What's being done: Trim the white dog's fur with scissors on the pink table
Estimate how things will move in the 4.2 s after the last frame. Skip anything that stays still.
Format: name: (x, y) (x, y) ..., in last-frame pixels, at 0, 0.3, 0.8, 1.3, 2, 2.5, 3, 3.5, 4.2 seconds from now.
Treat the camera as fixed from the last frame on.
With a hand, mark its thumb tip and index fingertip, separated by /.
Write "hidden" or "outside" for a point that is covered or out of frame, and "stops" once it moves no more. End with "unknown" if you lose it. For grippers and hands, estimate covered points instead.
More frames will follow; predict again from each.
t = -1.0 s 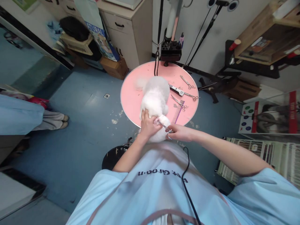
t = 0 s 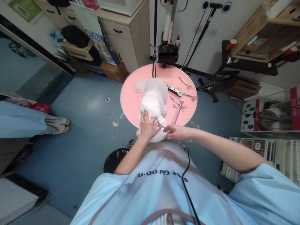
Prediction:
right hand: (168, 138)/(164, 134) (165, 137)/(164, 136) (163, 137)/(161, 133) (164, 140)/(160, 135) stops

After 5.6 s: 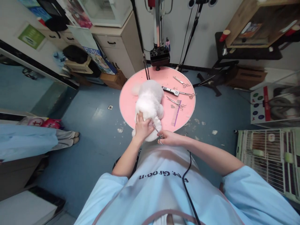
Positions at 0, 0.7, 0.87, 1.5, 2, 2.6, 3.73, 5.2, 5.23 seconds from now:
small silver scissor-style forceps: (158, 133) (160, 130) (157, 131) (173, 137) (173, 111) (156, 155) (168, 129) (171, 116) (170, 115)
fluffy white dog: (149, 105) (150, 105) (150, 106) (147, 114) (147, 114) (149, 109) (150, 107) hidden hidden
left hand: (153, 125)/(151, 120) (155, 126)/(154, 121) (155, 127)/(156, 126) (116, 132)/(123, 133) (102, 110)/(109, 113) (153, 118)/(153, 115) (154, 127)/(152, 122) unknown
right hand: (158, 142)/(156, 137) (162, 143)/(160, 134) (162, 139)/(160, 130) (173, 140)/(173, 137) (163, 110)/(161, 109) (154, 144)/(149, 143) (166, 140)/(161, 137) (172, 122)/(171, 118) (170, 122)/(170, 119)

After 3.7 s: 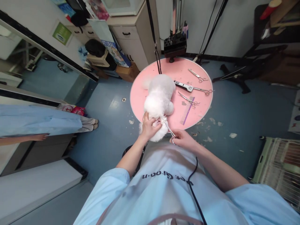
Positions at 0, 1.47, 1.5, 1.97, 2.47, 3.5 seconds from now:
small silver scissor-style forceps: (171, 131) (180, 114) (179, 114) (169, 120) stops
purple grooming comb: (187, 110) (187, 110) (187, 110) (187, 107) (183, 108) (170, 106)
fluffy white dog: (157, 104) hidden hidden hidden (148, 103) hidden
right hand: (170, 140)/(165, 136) (181, 121)/(180, 116) (179, 121)/(179, 117) (184, 117)/(188, 115) (182, 115)/(186, 115) (181, 119)/(180, 117)

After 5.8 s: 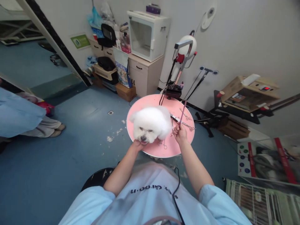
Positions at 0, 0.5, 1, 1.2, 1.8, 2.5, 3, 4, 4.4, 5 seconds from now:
purple grooming comb: (182, 114) (183, 121) (184, 128) (184, 130) (185, 171) (167, 170) (168, 173) (162, 178) (157, 184) (148, 189)
fluffy white dog: (151, 124) (154, 123) (153, 124) (156, 122) (137, 126) stops
left hand: (144, 131)/(146, 129) (142, 127)/(147, 126) (143, 130)/(146, 129) (154, 138)/(155, 138) (178, 173)/(172, 176) (161, 174)/(156, 178) (162, 176)/(157, 179) (159, 180)/(166, 179) (156, 180)/(151, 185) (148, 186)/(145, 189)

